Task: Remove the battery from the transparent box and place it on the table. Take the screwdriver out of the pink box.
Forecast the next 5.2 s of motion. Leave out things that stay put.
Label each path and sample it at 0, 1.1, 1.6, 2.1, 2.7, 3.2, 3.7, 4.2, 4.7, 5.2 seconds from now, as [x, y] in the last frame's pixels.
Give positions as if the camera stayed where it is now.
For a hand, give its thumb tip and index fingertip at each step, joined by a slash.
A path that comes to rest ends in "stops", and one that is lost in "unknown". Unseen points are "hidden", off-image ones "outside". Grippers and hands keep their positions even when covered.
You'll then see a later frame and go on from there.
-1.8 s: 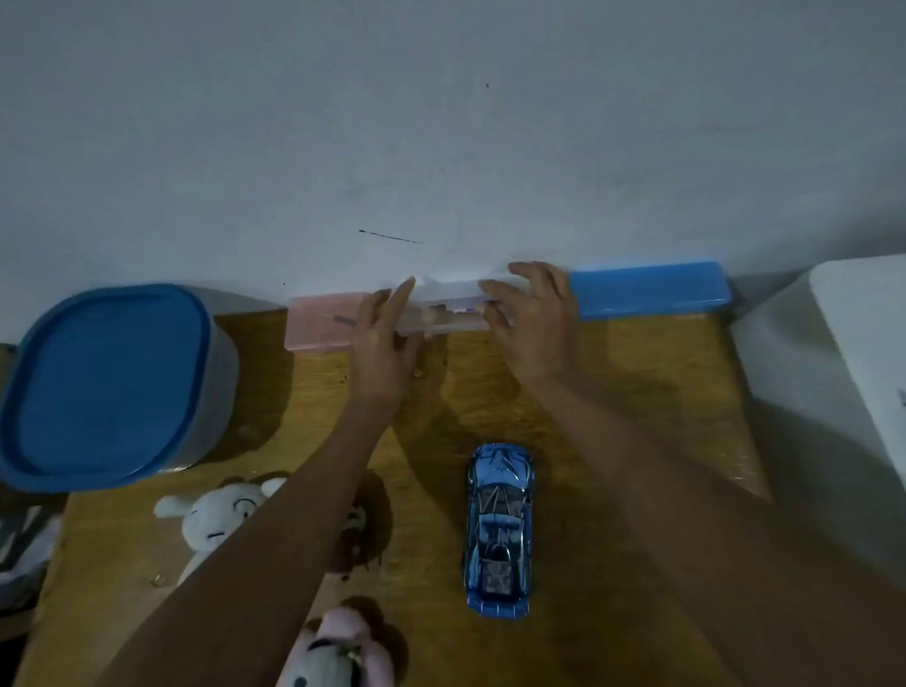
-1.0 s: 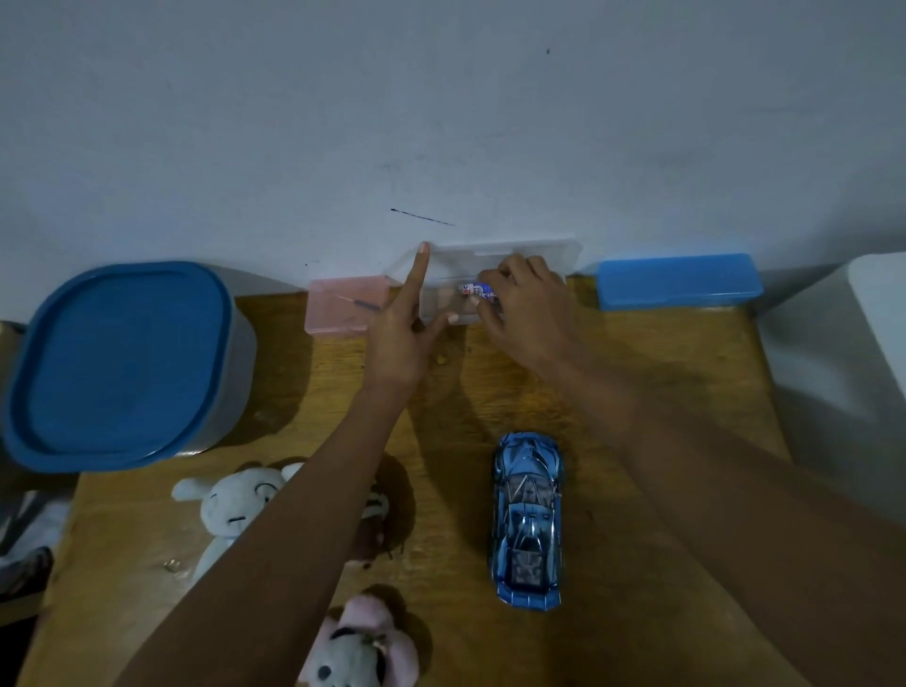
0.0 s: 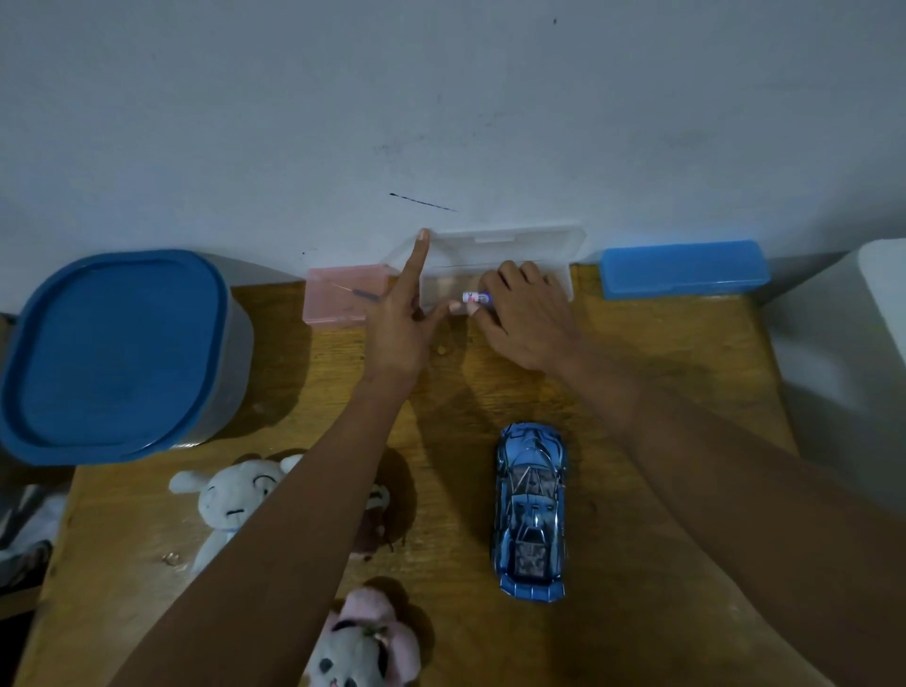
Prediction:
transparent plastic box: [495, 269] [496, 275] [497, 274] [500, 274] [496, 283] [492, 284] stops
bunch of three blue-and-white batteries: [478, 299] [510, 345] [512, 345] [543, 336] stops
left hand: [454, 300]/[414, 230] [452, 301]/[416, 230] [451, 300]/[416, 230] [455, 299]/[415, 230] [458, 298]/[427, 257] [452, 298]/[422, 268] [354, 283]/[330, 250] [331, 331]/[319, 294] [328, 323]/[316, 290] [325, 325]/[276, 253]
right hand: [472, 305]/[489, 292] [514, 348]/[522, 334] [513, 353]/[511, 327] [541, 277]/[550, 243] [528, 294]/[543, 281] [525, 287]/[556, 257] [440, 277]/[449, 251] [360, 324]/[350, 291] [362, 309]/[361, 282] [349, 241]/[370, 245]

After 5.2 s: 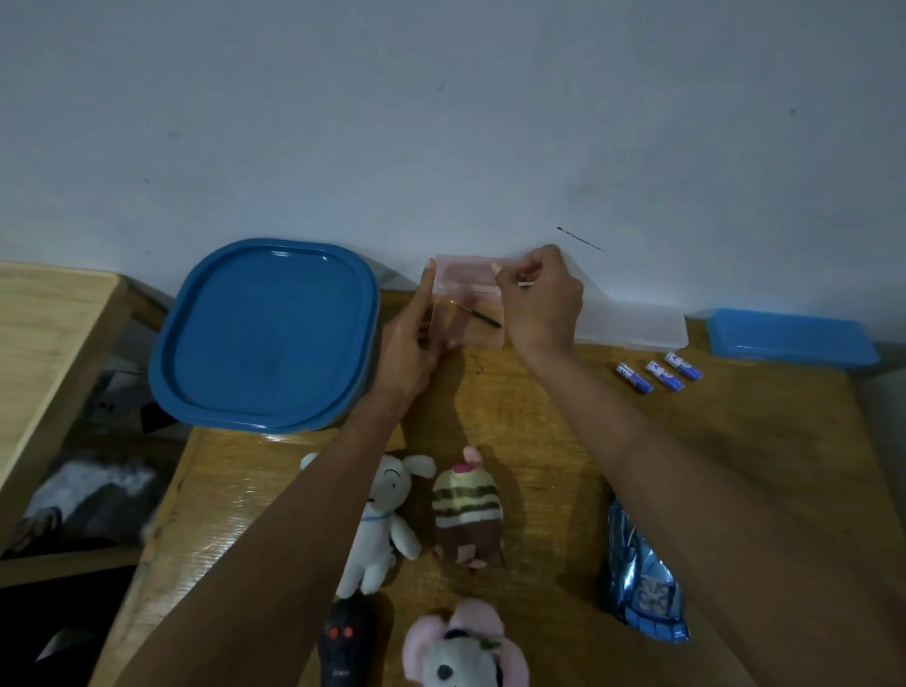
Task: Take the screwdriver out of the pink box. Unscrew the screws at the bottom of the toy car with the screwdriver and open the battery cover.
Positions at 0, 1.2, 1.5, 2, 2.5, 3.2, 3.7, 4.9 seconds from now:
small black screwdriver: [476, 313] [505, 272] [494, 321] [538, 311] [760, 433] [835, 481] outside outside
blue toy car: [640, 571] [640, 571] [640, 571] [640, 571] [646, 548] [648, 518] [752, 520] [795, 561]
left hand: [448, 337]/[425, 263] [455, 341]/[426, 266] [451, 342]/[445, 297] [490, 360]/[473, 296] [728, 563]/[656, 451] [683, 559]/[685, 457] [797, 511]/[860, 501] outside/[865, 530]
right hand: [503, 263]/[520, 270] [517, 291]/[510, 275] [507, 332]/[500, 314] [552, 334]/[552, 319] [784, 477]/[784, 460] [869, 528]/[871, 516] outside outside

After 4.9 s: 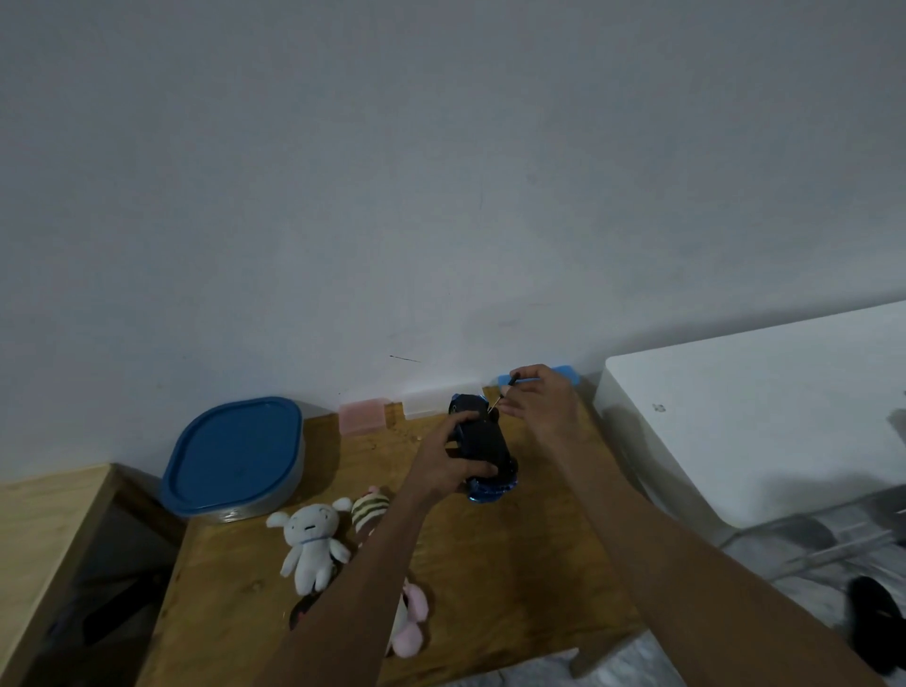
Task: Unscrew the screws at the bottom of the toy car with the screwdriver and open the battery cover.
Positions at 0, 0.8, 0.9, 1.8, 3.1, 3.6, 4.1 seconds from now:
small black screwdriver: [503, 395] [487, 391] [487, 389] [478, 379] [473, 379] [479, 379] [503, 388]
left hand: [495, 472]/[481, 418] [475, 461]/[466, 413] [473, 461]/[464, 413] [472, 455]/[459, 411] [476, 462]/[462, 416] [474, 466]/[460, 418] [473, 477]/[458, 428]
right hand: [504, 392]/[511, 381] [491, 388]/[497, 381] [489, 387]/[495, 381] [478, 382]/[481, 369] [477, 381]/[476, 362] [481, 384]/[486, 372] [506, 395]/[507, 380]

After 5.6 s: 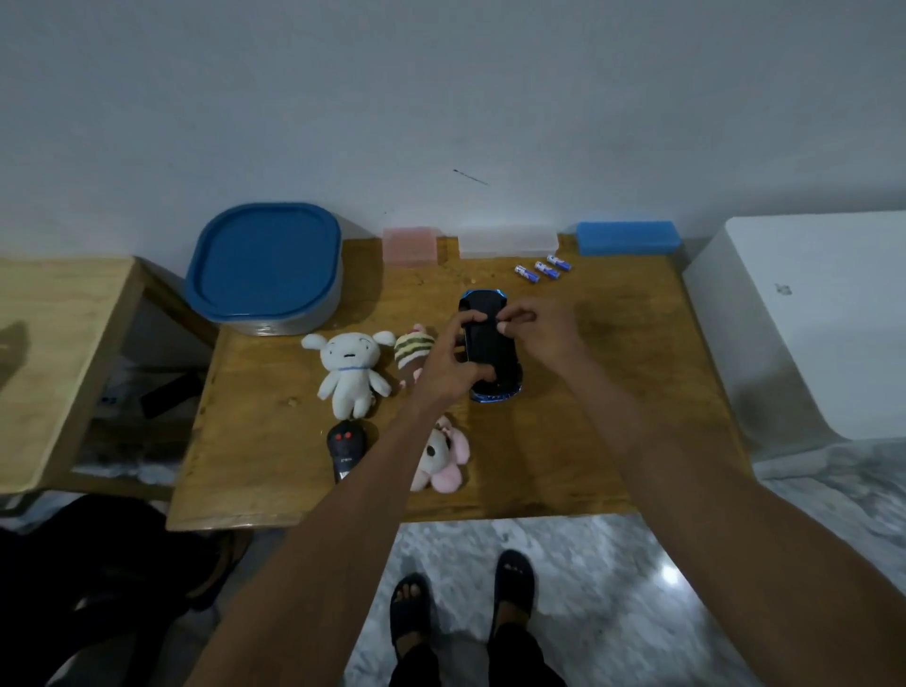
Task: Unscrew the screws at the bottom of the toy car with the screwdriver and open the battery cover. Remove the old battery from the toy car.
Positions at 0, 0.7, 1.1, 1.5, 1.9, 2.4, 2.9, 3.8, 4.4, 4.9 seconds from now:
blue toy car: [488, 344] [507, 334] [520, 342] [528, 335] [531, 338] [524, 330] [530, 325] [526, 325] [530, 322] [541, 328]
black battery cover: [490, 341] [558, 350] [564, 406] stops
blue-and-white battery: hidden [522, 327] [522, 327] [522, 327] [530, 327] [524, 320] [535, 314] [575, 290] hidden hidden
left hand: [493, 376]/[488, 321] [505, 369]/[508, 315] [518, 376]/[522, 321] [527, 370]/[529, 315] [535, 388]/[529, 316] [529, 383]/[525, 312] [535, 376]/[531, 307] [531, 378]/[521, 303] [533, 373]/[531, 300] [530, 378]/[532, 299]
right hand: [501, 326]/[498, 317] [572, 337]/[571, 336] [568, 387]/[565, 388] [549, 323]/[549, 322] [538, 317]/[547, 321] [532, 312]/[539, 316] [542, 309]/[551, 307] [559, 286]/[554, 290] [523, 316]/[524, 323] [535, 319]/[531, 315]

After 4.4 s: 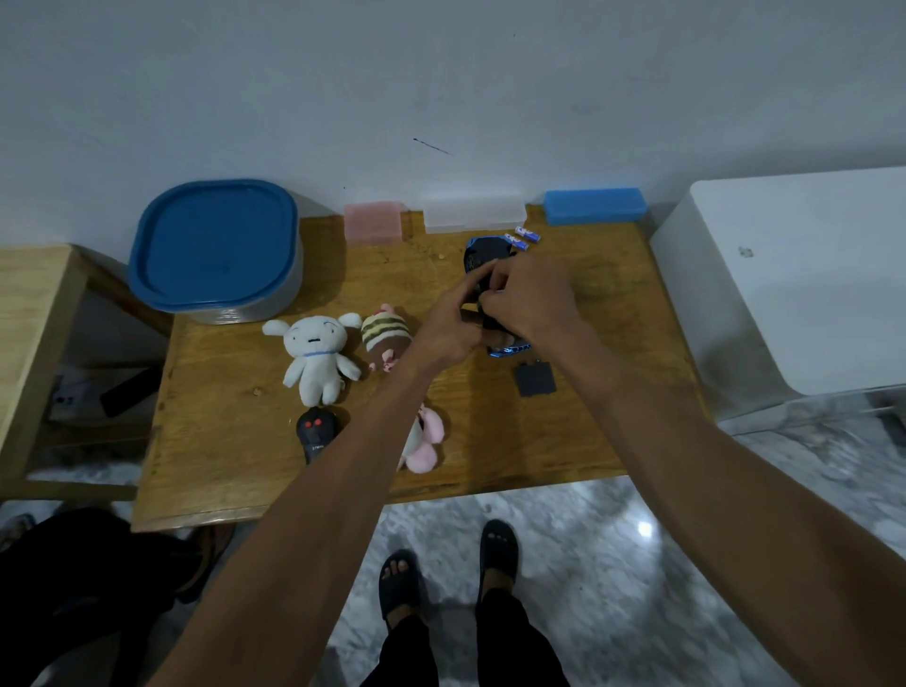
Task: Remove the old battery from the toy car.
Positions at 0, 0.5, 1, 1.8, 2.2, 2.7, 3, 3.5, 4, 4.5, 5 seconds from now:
blue toy car: [497, 296] [508, 302] [510, 302] [493, 295] [488, 295] [486, 298] [489, 298] [498, 300] [485, 325] [479, 328] [469, 313]
blue-and-white battery: hidden hidden hidden [543, 289] [536, 302] [539, 303] [541, 304] [551, 276] [560, 284] [590, 278] [667, 206]
blue-and-white battery: [501, 313] [501, 313] [501, 313] [501, 313] [493, 307] [494, 310] [496, 308] [525, 292] [544, 312] hidden hidden
left hand: [502, 348]/[498, 273] [499, 353]/[498, 273] [505, 355]/[503, 275] [490, 348]/[479, 265] [492, 348]/[479, 265] [494, 351]/[478, 267] [496, 350]/[480, 268] [499, 352]/[485, 271] [480, 370]/[473, 291] [486, 364]/[469, 287] [588, 227]/[578, 204]
right hand: [489, 291]/[491, 297] [502, 292]/[498, 289] [494, 298]/[498, 299] [541, 268]/[530, 280] [509, 294]/[514, 302] [504, 298]/[509, 303] [503, 292]/[516, 299] [531, 267]/[522, 261] [533, 277]/[526, 285] [550, 280]/[550, 285] [619, 218]/[621, 216]

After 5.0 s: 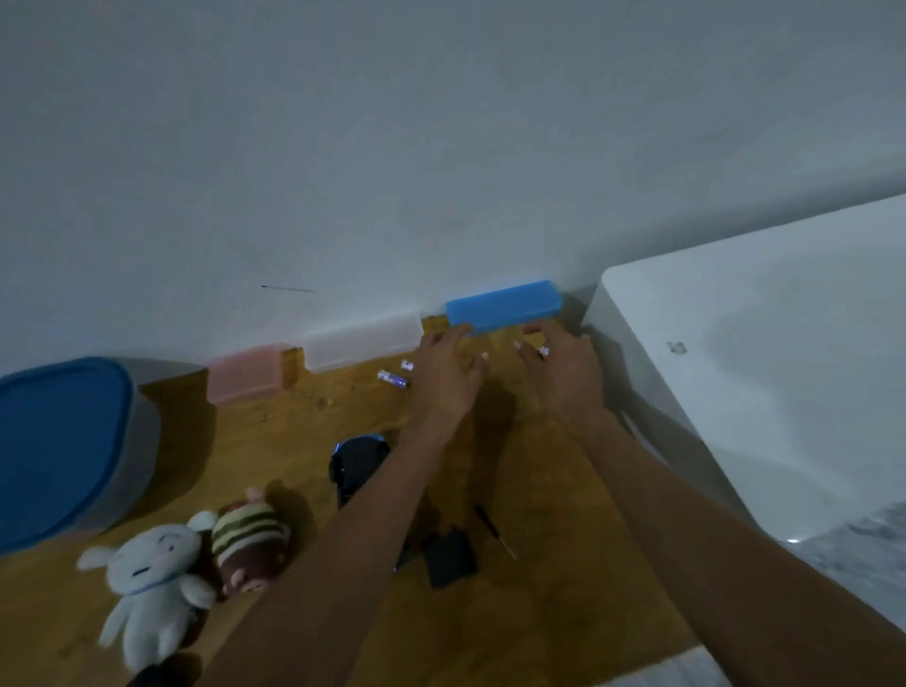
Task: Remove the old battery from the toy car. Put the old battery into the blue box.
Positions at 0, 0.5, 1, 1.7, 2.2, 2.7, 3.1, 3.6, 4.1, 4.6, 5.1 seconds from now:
left hand: [483, 353]/[469, 325] [479, 335]/[457, 305] [476, 332]/[455, 286] [474, 335]/[446, 285] [480, 324]/[447, 283] [481, 325]/[450, 284] [480, 326]/[448, 284] [478, 326]/[432, 289] [482, 317]/[460, 299] [482, 317]/[460, 300] [383, 363]/[377, 352]
right hand: [518, 338]/[523, 332] [520, 320]/[524, 291] [519, 300]/[527, 278] [491, 301]/[509, 305] [488, 297]/[508, 303] [491, 297]/[518, 297] [499, 293]/[524, 293] [513, 294]/[525, 282] [521, 306]/[544, 289] [519, 305]/[541, 290] [418, 353]/[423, 331]

